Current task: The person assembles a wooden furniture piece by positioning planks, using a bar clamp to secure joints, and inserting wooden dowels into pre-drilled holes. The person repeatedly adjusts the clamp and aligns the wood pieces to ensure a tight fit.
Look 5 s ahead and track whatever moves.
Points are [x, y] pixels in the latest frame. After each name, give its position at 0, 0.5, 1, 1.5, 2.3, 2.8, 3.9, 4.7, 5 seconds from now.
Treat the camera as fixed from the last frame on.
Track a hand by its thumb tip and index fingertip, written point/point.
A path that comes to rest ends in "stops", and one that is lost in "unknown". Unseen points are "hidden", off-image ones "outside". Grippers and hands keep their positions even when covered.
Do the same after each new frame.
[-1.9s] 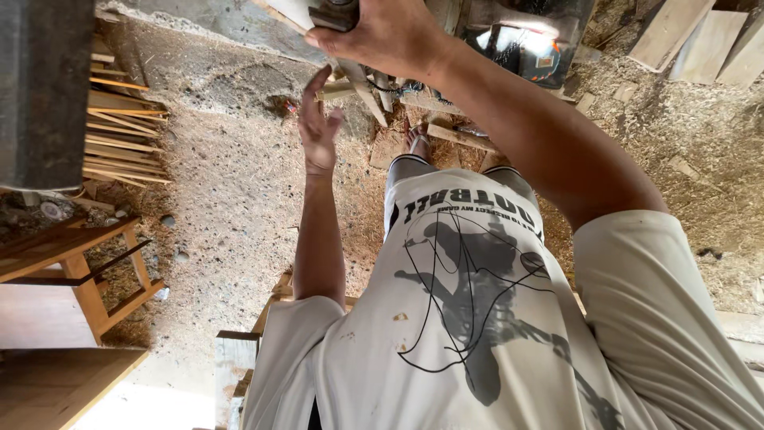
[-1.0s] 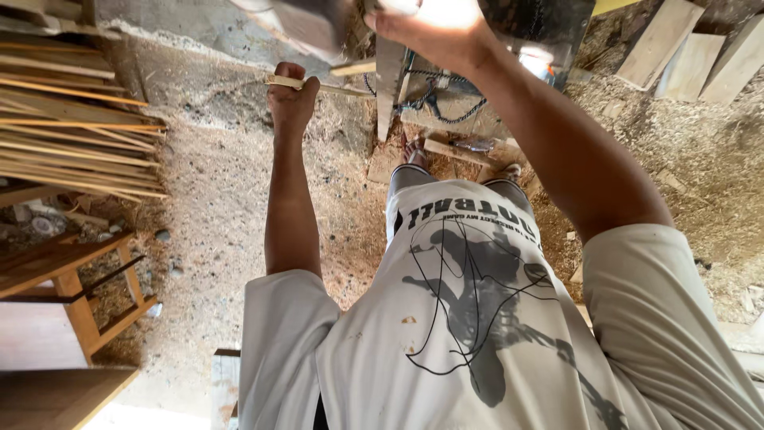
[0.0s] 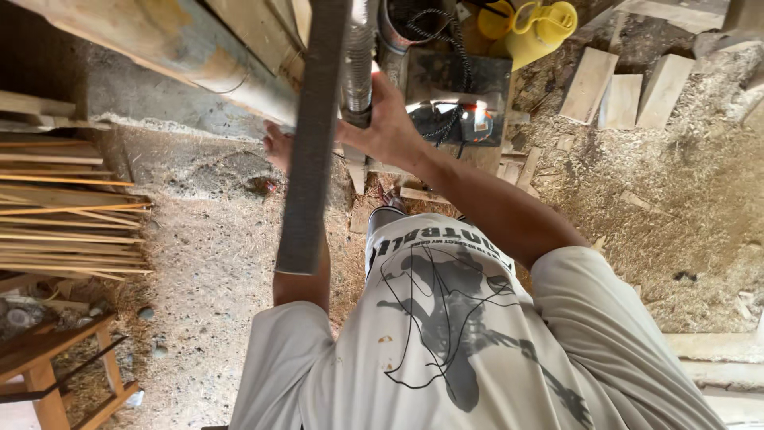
long metal bar clamp: [355, 125] [325, 122] [306, 126] [278, 164] [309, 154] [369, 192] [489, 233] [644, 238] [722, 242]
left hand: [291, 123]/[291, 130] [285, 110]/[271, 110] [299, 141]/[300, 133] [361, 186]/[346, 160] [350, 204]/[343, 192] [353, 221]/[350, 209] [422, 252]/[431, 235] [615, 249]/[627, 233] [698, 252]/[702, 242]
right hand: [325, 130]/[338, 84] [301, 132]/[314, 91] [287, 143]/[303, 104] [275, 181]/[285, 116] [310, 161]/[345, 82] [400, 130]/[433, 85] [649, 167]/[652, 159] outside outside

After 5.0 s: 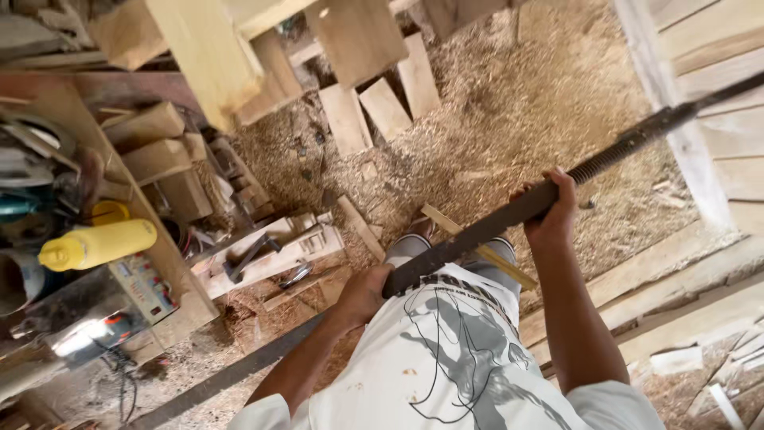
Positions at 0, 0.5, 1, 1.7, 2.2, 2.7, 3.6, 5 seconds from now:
long metal bar clamp: [406, 275] [489, 177] [529, 109] [541, 20] outside outside outside outside
left hand: [399, 291]/[402, 277] [487, 187]/[500, 164] [524, 113]/[540, 82] [560, 8]/outside outside outside outside outside
right hand: [558, 173]/[550, 174] [713, 54]/[675, 76] outside outside outside outside outside outside

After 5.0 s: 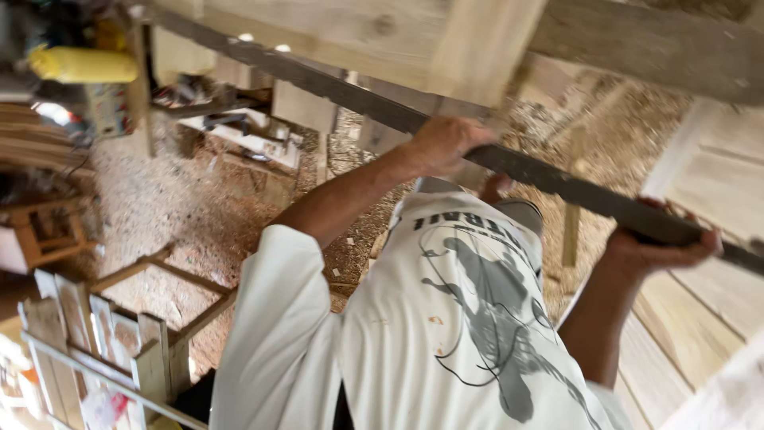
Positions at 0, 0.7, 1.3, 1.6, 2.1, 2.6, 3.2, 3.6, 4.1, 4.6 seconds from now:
long metal bar clamp: [477, 152] [455, 133] [432, 106] [432, 108] [439, 121] [432, 122] [422, 138] stops
left hand: [483, 158]/[487, 150] [440, 136]/[464, 120] [366, 104]/[371, 103] [372, 100]/[388, 112] [365, 96]/[384, 102] [344, 118]/[362, 128] [348, 114]/[381, 116] [345, 116]/[376, 123] [345, 119]/[377, 126] [342, 122]/[375, 127]
right hand: [722, 235]/[695, 219] [695, 207]/[672, 200] [723, 173]/[697, 162] [738, 162]/[711, 149] [753, 161]/[715, 146] [731, 163]/[710, 143] [728, 174]/[707, 155] [727, 175]/[712, 157] [729, 170]/[707, 160] [703, 176]/[693, 180]

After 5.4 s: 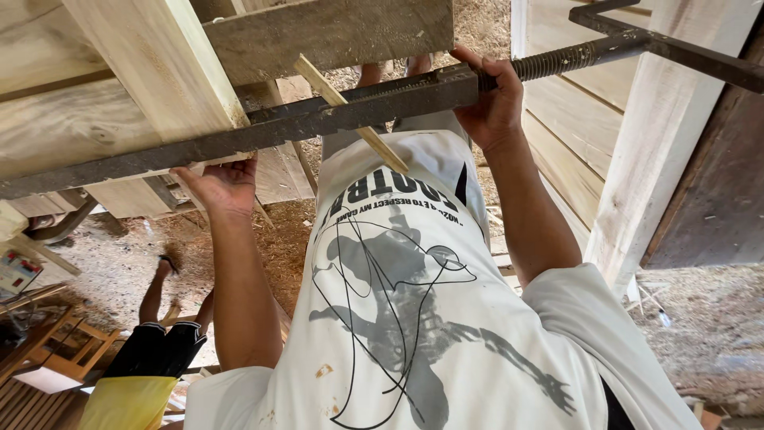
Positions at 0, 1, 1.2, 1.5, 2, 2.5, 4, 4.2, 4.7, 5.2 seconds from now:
long metal bar clamp: [245, 140] [263, 105] [272, 100] [283, 97] [278, 99] [286, 103] [217, 123] [217, 123] [219, 135] [209, 155]
left hand: [169, 171]/[218, 142] [219, 132]/[258, 98] [226, 128]/[263, 95] [209, 131]/[237, 116] [197, 129]/[225, 111] [193, 133]/[231, 113] [133, 158]/[180, 127] [128, 162]/[173, 132] [119, 173]/[164, 144] [114, 183]/[169, 164]
right hand: [490, 60]/[455, 48] [533, 18]/[495, 5] [541, 13]/[505, 1] [555, 13]/[526, 10] [558, 38]/[528, 34] [551, 49]/[519, 46] [449, 158]/[435, 161] [420, 140]/[414, 127] [433, 92]/[450, 75] [466, 113]/[455, 91]

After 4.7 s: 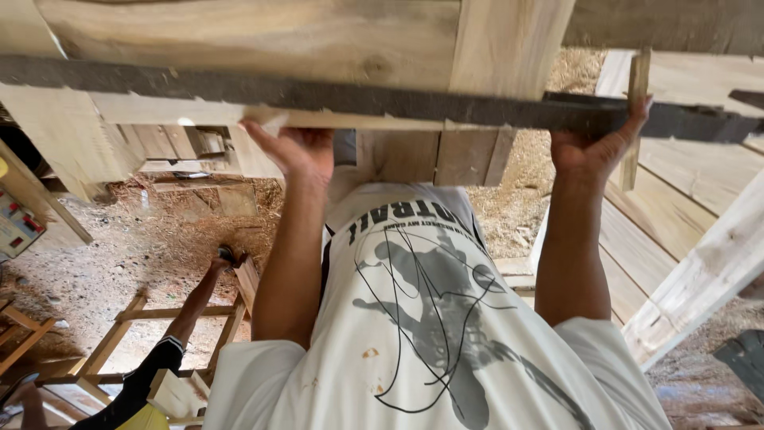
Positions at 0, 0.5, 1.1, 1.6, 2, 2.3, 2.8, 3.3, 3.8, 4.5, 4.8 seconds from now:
long metal bar clamp: [406, 104] [384, 128] [398, 127] [423, 11] outside outside outside outside stops
left hand: [245, 126]/[291, 104] [246, 136]/[289, 128] [234, 148]/[283, 136] [233, 148]/[299, 128] [263, 157]/[308, 165] [257, 151]/[296, 144] [249, 152]/[302, 150] [236, 136]/[284, 121] [268, 129]/[292, 121] [401, 125]/[409, 124] [407, 11]/[414, 22]
right hand: [649, 101]/[625, 91] [657, 128]/[618, 106] [679, 125]/[635, 114] outside outside outside outside outside [732, 17]/[701, 29] outside outside

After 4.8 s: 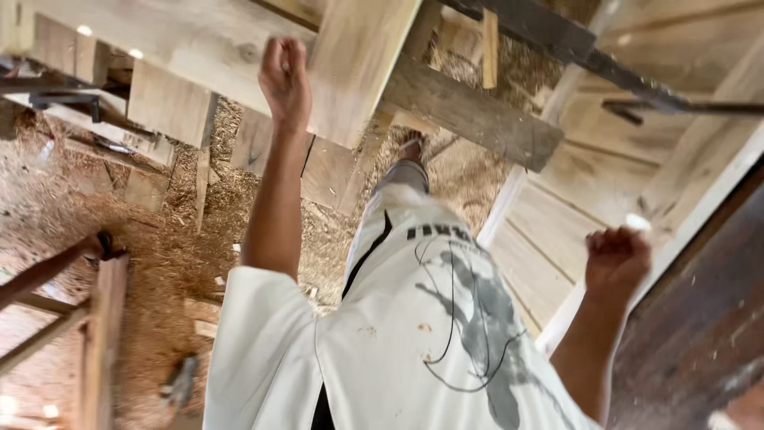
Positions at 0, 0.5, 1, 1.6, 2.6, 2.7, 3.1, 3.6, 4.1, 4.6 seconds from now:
wooden panel door: [275, 24] [275, 24] [275, 24] [275, 24] outside outside outside outside outside outside
left hand: [297, 41]/[303, 53] outside outside [328, 100]/[300, 92] [328, 119]/[353, 113] [316, 115]/[346, 112] [242, 101]/[276, 113] [227, 89]/[243, 106] [317, 157]/[336, 163] [467, 168]/[469, 171]
right hand: [636, 232]/[624, 232] [678, 197]/[687, 195] [666, 134]/[685, 117] [606, 140]/[599, 149] [371, 100]/[378, 110] [363, 101]/[369, 114] [300, 96]/[309, 116] [391, 184]/[394, 181] [655, 194]/[645, 194] [697, 128]/[696, 129]

